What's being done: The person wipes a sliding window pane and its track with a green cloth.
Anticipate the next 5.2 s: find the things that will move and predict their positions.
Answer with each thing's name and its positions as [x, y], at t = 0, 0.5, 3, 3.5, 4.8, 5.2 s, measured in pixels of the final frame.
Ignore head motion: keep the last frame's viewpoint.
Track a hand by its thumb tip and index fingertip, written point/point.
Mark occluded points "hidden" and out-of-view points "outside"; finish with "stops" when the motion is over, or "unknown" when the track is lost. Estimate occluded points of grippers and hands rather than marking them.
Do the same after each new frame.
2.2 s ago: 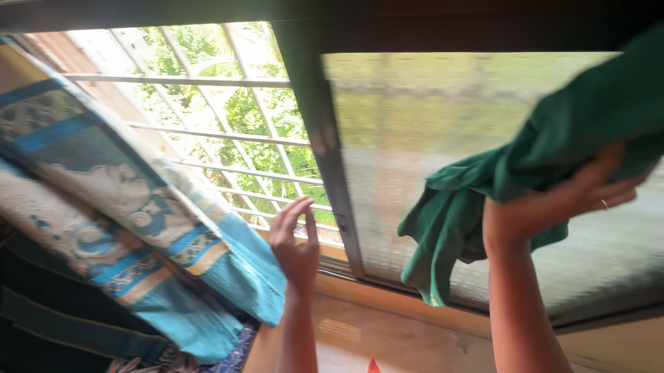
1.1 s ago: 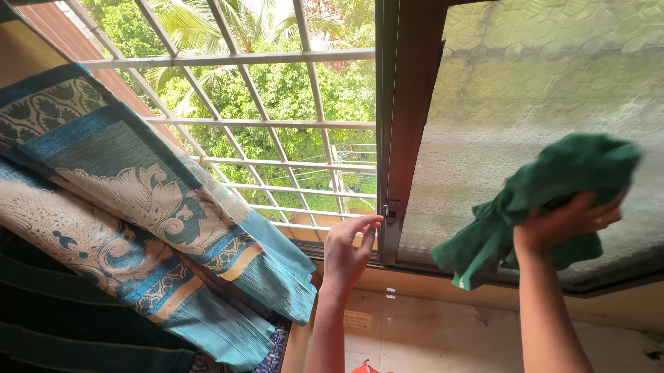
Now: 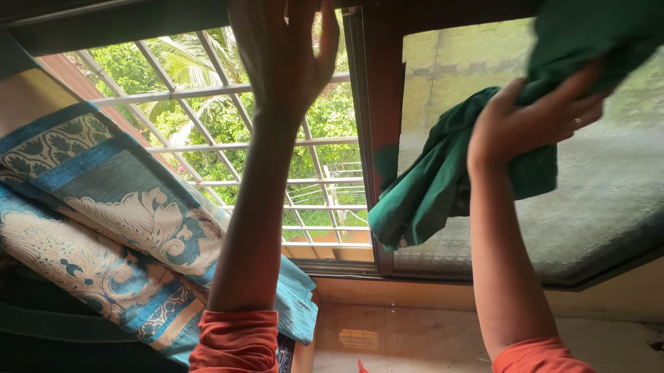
green cloth: [508, 114] [463, 146] [446, 102] [458, 122] [416, 167] [471, 123]
right hand: [524, 96]/[583, 77] [427, 119]/[433, 118] [457, 100]/[493, 72] [459, 119]/[500, 97] [425, 151]/[431, 126] [462, 129]/[500, 101]

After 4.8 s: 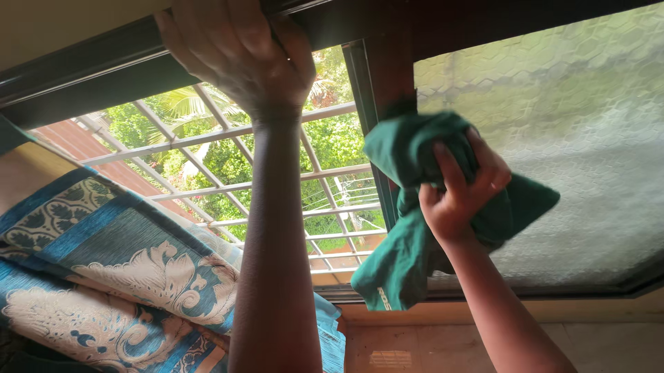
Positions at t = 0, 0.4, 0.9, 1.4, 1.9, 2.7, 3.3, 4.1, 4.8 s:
green cloth: [431, 186] [484, 137] [476, 154] [509, 144] [524, 119] [464, 157] [488, 130] [516, 102] [490, 168]
left hand: [270, 16]/outside [272, 14]/outside [276, 12]/outside [279, 10]/outside [275, 13]/outside [282, 14]/outside [285, 10]/outside [284, 36]/outside [369, 100]/[337, 58]
right hand: [437, 168]/[440, 143] [474, 143]/[513, 112] [472, 140]/[510, 119] [515, 131]/[550, 104] [530, 103]/[578, 71] [488, 145]/[507, 107] [509, 116]/[540, 72] [556, 56]/outside [437, 143]/[429, 113]

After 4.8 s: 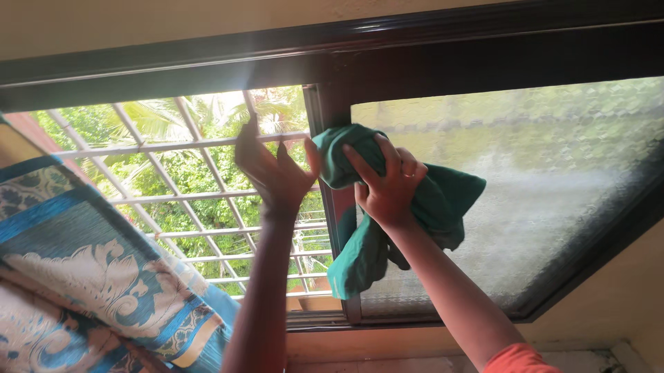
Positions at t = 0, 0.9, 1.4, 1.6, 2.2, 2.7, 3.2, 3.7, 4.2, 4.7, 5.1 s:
green cloth: [394, 192] [423, 155] [431, 153] [433, 163] [488, 155] [555, 159] [625, 111] [589, 155] [549, 74] outside outside
left hand: [303, 136]/[277, 105] [367, 166]/[371, 153] [388, 162]/[391, 142] [392, 175]/[398, 157] [442, 168]/[449, 156] [517, 166]/[517, 155] [551, 131]/[581, 114] [533, 166]/[542, 160] [478, 91]/[465, 73] [651, 59]/outside outside
right hand: [359, 172]/[348, 149] [442, 173]/[432, 135] [435, 149]/[440, 130] [445, 161]/[447, 143] [505, 158]/[518, 142] [537, 165]/[583, 142] [616, 130]/[652, 95] [600, 178]/[619, 152] [549, 88]/[555, 59] outside outside

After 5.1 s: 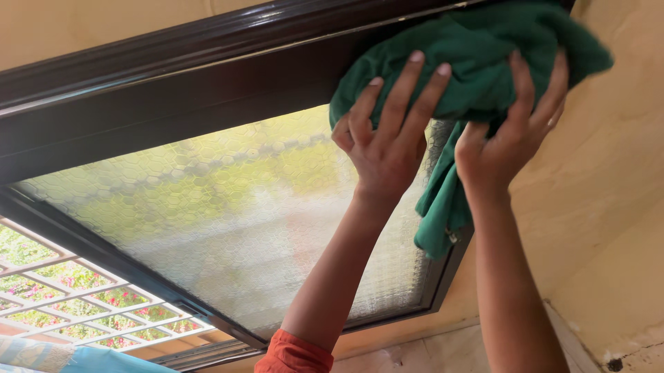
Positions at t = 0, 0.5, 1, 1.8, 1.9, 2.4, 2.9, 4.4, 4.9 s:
green cloth: [467, 78] [453, 145] [359, 162] [56, 212] [78, 225] [171, 266] [244, 234] [374, 200] [201, 222]
left hand: [416, 96]/[438, 68] [435, 144]/[459, 126] [346, 155]/[358, 149] outside [31, 252]/[6, 238] [138, 297]/[116, 288] [213, 274]/[198, 263] [343, 203]/[348, 186] [129, 245]/[127, 222]
right hand: [482, 107]/[512, 64] [428, 173]/[486, 160] [342, 200]/[397, 184] [113, 238]/[105, 206] [126, 245]/[107, 216] [189, 276]/[162, 264] [242, 238]/[220, 240] [377, 216]/[412, 196] [237, 241]/[238, 213]

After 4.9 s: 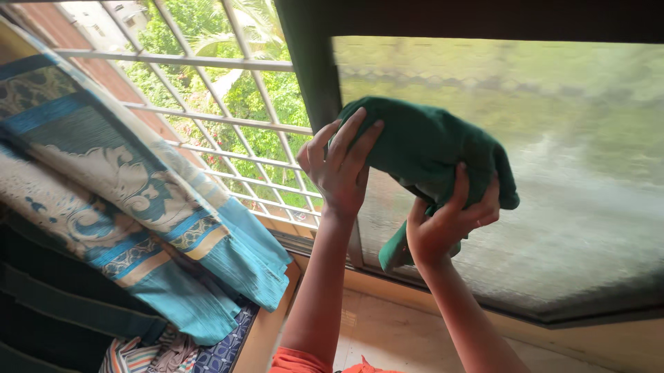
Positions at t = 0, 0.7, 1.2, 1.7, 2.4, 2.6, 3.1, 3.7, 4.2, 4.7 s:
green cloth: [431, 155] [386, 188] [366, 190] [360, 194] [365, 199] [363, 196] [355, 197] [432, 125] [402, 124] [400, 140]
left hand: [365, 143]/[380, 121] [317, 197]/[313, 176] [316, 228]/[272, 220] [350, 227]/[354, 219] [287, 281]/[294, 273] [308, 287]/[293, 247] [312, 200]/[341, 196] [329, 213]/[353, 203] [305, 226]/[330, 212] [286, 228]/[307, 213]
right hand: [430, 190]/[465, 166] [385, 197]/[361, 183] [384, 205]/[364, 181] [383, 208]/[364, 182] [387, 211]/[368, 191] [387, 211]/[369, 190] [370, 215]/[380, 180] [453, 102]/[487, 65] [392, 146]/[447, 78] [382, 158]/[402, 104]

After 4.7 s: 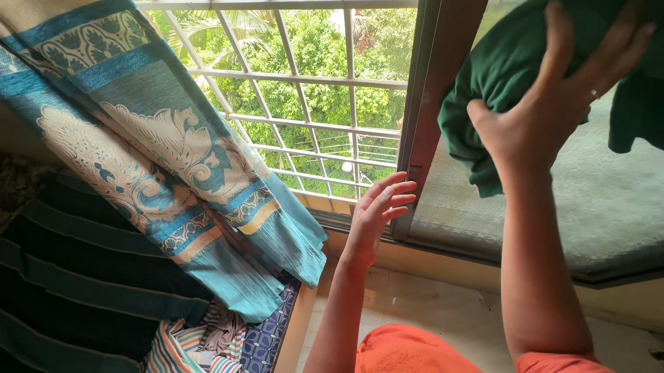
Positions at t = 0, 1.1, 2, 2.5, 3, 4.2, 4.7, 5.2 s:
green cloth: [539, 83] [558, 98] [585, 98] [592, 100] [587, 100] [599, 119] [542, 129] [587, 109]
left hand: [390, 189]/[403, 174] [424, 159]/[403, 120] [389, 205]/[378, 176] [398, 211]/[385, 177] [406, 224]/[396, 186] [390, 192]/[371, 156] [384, 151]/[372, 112] [378, 170]/[382, 148]
right hand: [500, 108]/[563, 36] [476, 122]/[547, 76] [553, 108]/outside [547, 120]/[630, 69] [543, 112]/[638, 53] [582, 124]/outside [493, 144]/[550, 105] [556, 120]/[654, 78]

